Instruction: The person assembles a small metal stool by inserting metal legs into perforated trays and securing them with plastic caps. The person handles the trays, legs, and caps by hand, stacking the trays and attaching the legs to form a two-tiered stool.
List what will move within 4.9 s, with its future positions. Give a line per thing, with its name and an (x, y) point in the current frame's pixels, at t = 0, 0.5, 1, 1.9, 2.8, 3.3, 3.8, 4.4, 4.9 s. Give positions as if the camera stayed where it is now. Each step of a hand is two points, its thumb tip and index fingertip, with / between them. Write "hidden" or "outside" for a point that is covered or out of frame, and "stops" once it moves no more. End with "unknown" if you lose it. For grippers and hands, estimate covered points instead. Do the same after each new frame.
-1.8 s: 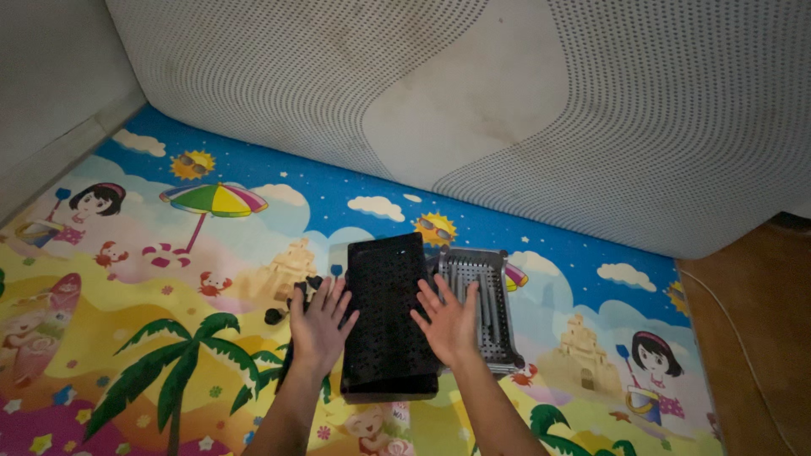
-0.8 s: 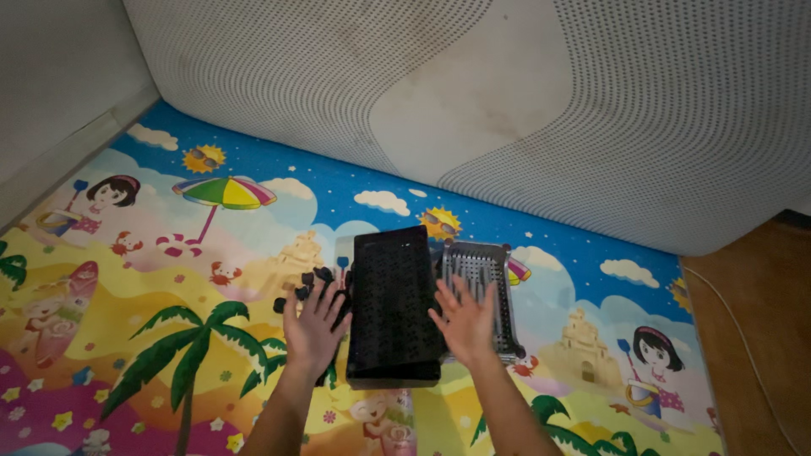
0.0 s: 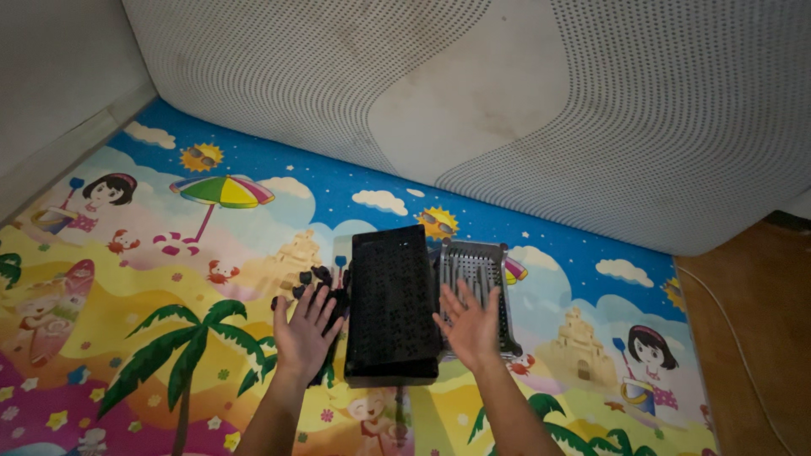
black perforated tray stack: (390, 304) (390, 304) (390, 304) (369, 307) (369, 302) stops
gray perforated tray: (478, 298) (478, 298) (478, 298) (478, 298) (478, 298) (478, 298) (478, 298) (489, 309) (493, 311)
bunch of silver metal tubes: (476, 286) (476, 286) (476, 286) (476, 286) (476, 286) (476, 286) (476, 286) (489, 299) (491, 295)
left hand: (280, 297)/(313, 285) (360, 326)/(365, 315) (431, 378)/(436, 359) (303, 364)/(282, 348) (320, 368)/(287, 335) (323, 332)/(311, 302) (463, 331)/(456, 305) (459, 346)/(447, 327) (460, 346)/(453, 325)
right hand: (499, 289)/(458, 281) (470, 313)/(458, 310) (492, 356)/(495, 347) (417, 340)/(422, 319) (417, 334)/(420, 316) (456, 315)/(467, 301) (459, 315)/(470, 298) (474, 316)/(504, 313) (461, 320)/(494, 292)

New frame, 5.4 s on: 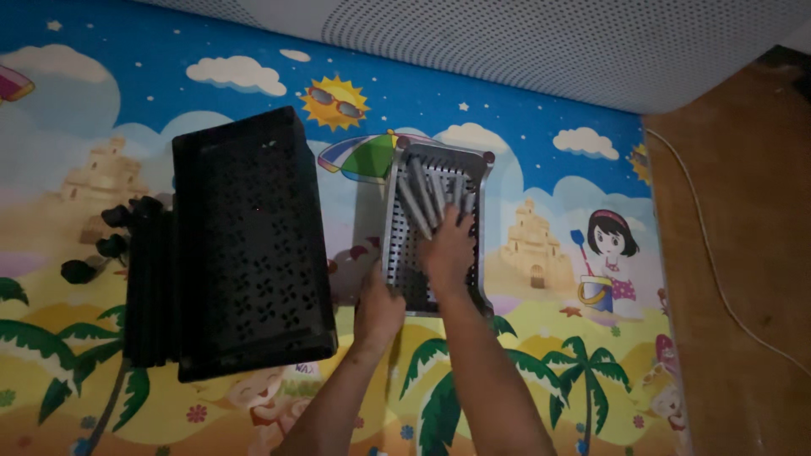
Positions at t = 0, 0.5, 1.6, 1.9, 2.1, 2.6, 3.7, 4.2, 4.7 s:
gray perforated tray: (436, 228) (431, 226) (437, 230) (437, 230) (437, 230) (488, 239) (489, 243) (506, 244) (522, 254)
bunch of silver metal tubes: (433, 203) (424, 207) (378, 265) (366, 262) (361, 266) (416, 273) (357, 256) (351, 272) (351, 272)
left hand: (391, 286)/(384, 256) (388, 288)/(378, 258) (393, 246)/(399, 245) (382, 249)/(388, 252) (375, 253)/(383, 254) (437, 264)/(443, 263) (394, 279)/(353, 252) (436, 282)/(426, 260) (474, 283)/(457, 260)
right hand: (426, 237)/(449, 206) (432, 243)/(455, 211) (424, 225)/(424, 206) (418, 222)/(429, 211) (463, 224)/(475, 220) (530, 254)/(544, 248) (398, 276)/(404, 258) (465, 270)/(477, 273) (501, 293)/(511, 295)

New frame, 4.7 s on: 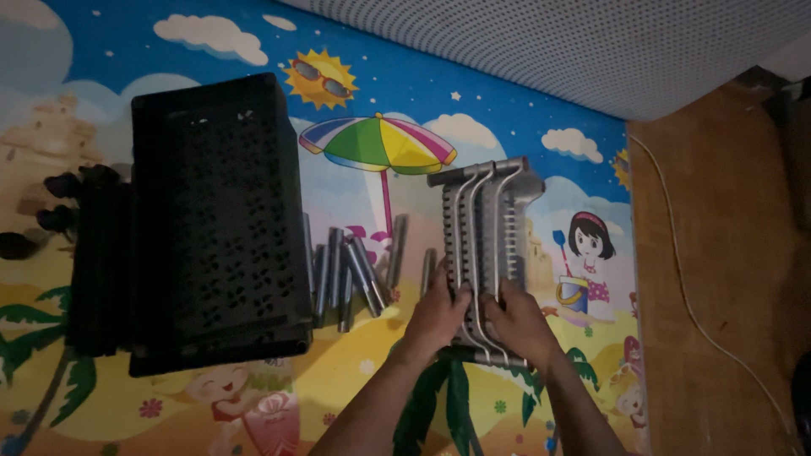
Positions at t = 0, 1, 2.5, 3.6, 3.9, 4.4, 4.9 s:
gray perforated tray: (512, 257) (535, 252) (594, 184) (512, 266) stops
gray perforated tray: (482, 260) (477, 252) (427, 223) (421, 211) (432, 204) (469, 193) (497, 218)
gray perforated tray with short feet: (455, 260) (459, 252) (417, 232) (393, 220) (403, 219) (438, 200) (435, 214)
left hand: (459, 284)/(441, 258) (466, 275)/(455, 247) (389, 259)/(377, 235) (404, 244)/(390, 223) (410, 245)/(386, 209) (448, 250)/(419, 207) (459, 294)/(444, 247)
right hand: (487, 296)/(496, 298) (490, 294)/(501, 298) (590, 276)/(585, 279) (434, 283)/(441, 280) (447, 272)/(467, 281) (471, 259)/(489, 274) (534, 234)/(530, 254)

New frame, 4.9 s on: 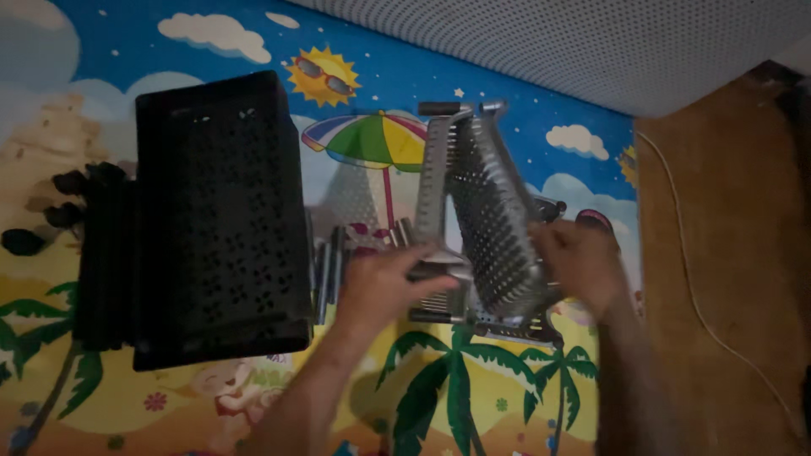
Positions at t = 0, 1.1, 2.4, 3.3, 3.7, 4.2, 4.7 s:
gray perforated tray: (501, 213) (491, 177) (598, 200) (561, 262) stops
gray perforated tray with short feet: (437, 209) (443, 196) (417, 253) (435, 305) (459, 290) (474, 271) (442, 251)
left hand: (461, 290)/(446, 243) (445, 269)/(396, 201) (363, 227)/(366, 214) (391, 258)/(392, 267) (407, 291)/(408, 279) (393, 282)/(390, 261) (385, 331)/(391, 301)
right hand: (538, 229)/(534, 249) (502, 277)/(530, 290) (577, 282)/(591, 290) (501, 300)/(495, 292) (490, 299)/(492, 289) (513, 285)/(507, 287) (484, 261)/(489, 251)

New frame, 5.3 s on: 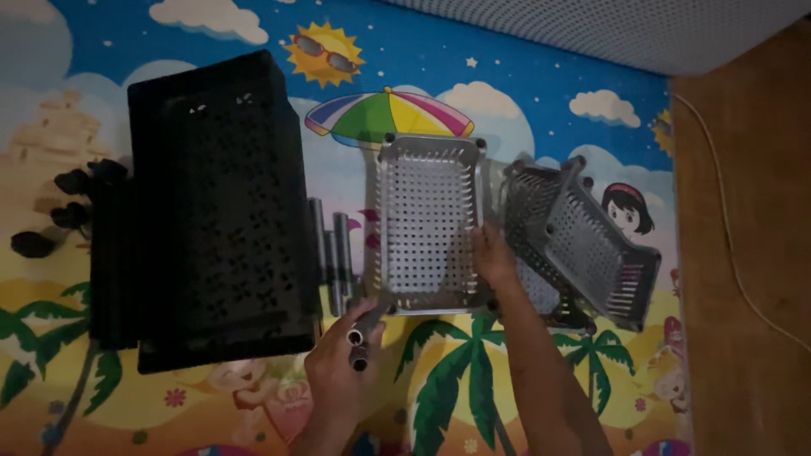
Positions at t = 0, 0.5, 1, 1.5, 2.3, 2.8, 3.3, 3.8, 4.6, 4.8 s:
gray perforated tray with short feet: (428, 224) (427, 223) (427, 223) (426, 217) (423, 218) (428, 221) (451, 230) (447, 224) (432, 232) (432, 232)
silver metal tube: (369, 323) (431, 270) (418, 184) (362, 125) (341, 125) (340, 130) (358, 134) (341, 132) (380, 157) (380, 157)
silver metal tube: (360, 353) (406, 286) (361, 310) (389, 330) (397, 326) (406, 313) (412, 228) (414, 225) (420, 267) (439, 280)
left hand: (381, 321)/(368, 298) (436, 258)/(425, 253) (386, 295)/(385, 282) (401, 322)/(399, 312) (399, 326)/(402, 302) (411, 316)/(411, 299) (422, 239)/(414, 215) (418, 238)/(406, 203) (432, 251)/(429, 237) (428, 293)/(416, 260)
right hand: (475, 227)/(476, 220) (448, 290)/(440, 265) (439, 189)/(452, 181) (404, 124)/(422, 117) (379, 99)/(391, 89) (393, 108)/(405, 104) (416, 138)/(428, 135) (401, 132)/(416, 123) (451, 298)/(439, 281) (471, 303)/(470, 288)

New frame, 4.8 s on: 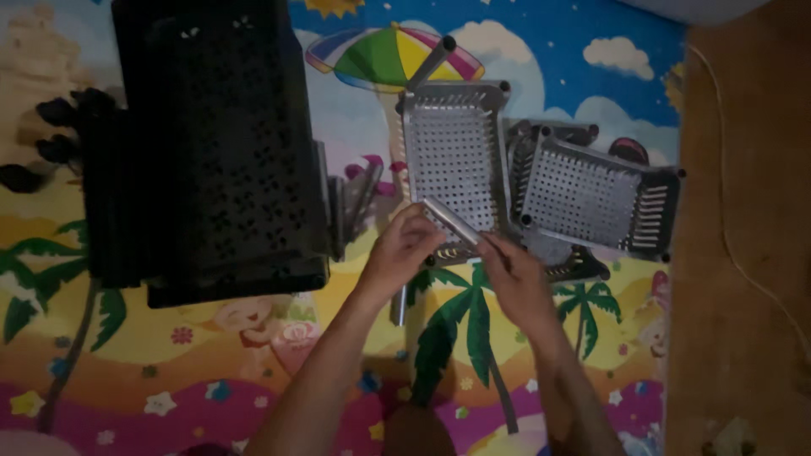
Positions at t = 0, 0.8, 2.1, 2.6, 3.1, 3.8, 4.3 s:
gray perforated tray with short feet: (456, 168) (457, 164) (470, 169) (469, 170) (469, 170) (470, 153) (464, 144)
silver metal tube: (452, 223) (441, 253) (437, 243) (446, 203) stops
silver metal tube: (399, 305) hidden hidden (400, 264) (458, 311) (469, 263) (487, 284)
left hand: (441, 234)/(430, 202) (433, 270)/(431, 236) (423, 259)/(431, 233) (413, 284)/(388, 260) (457, 330)/(454, 305) (432, 222)/(431, 217) (422, 217)/(418, 216)
right hand: (484, 246)/(483, 232) (469, 268)/(446, 262) (447, 260)/(447, 258) (505, 241)/(505, 243) (469, 311)/(485, 280) (466, 262)/(474, 264) (477, 316)/(488, 320)

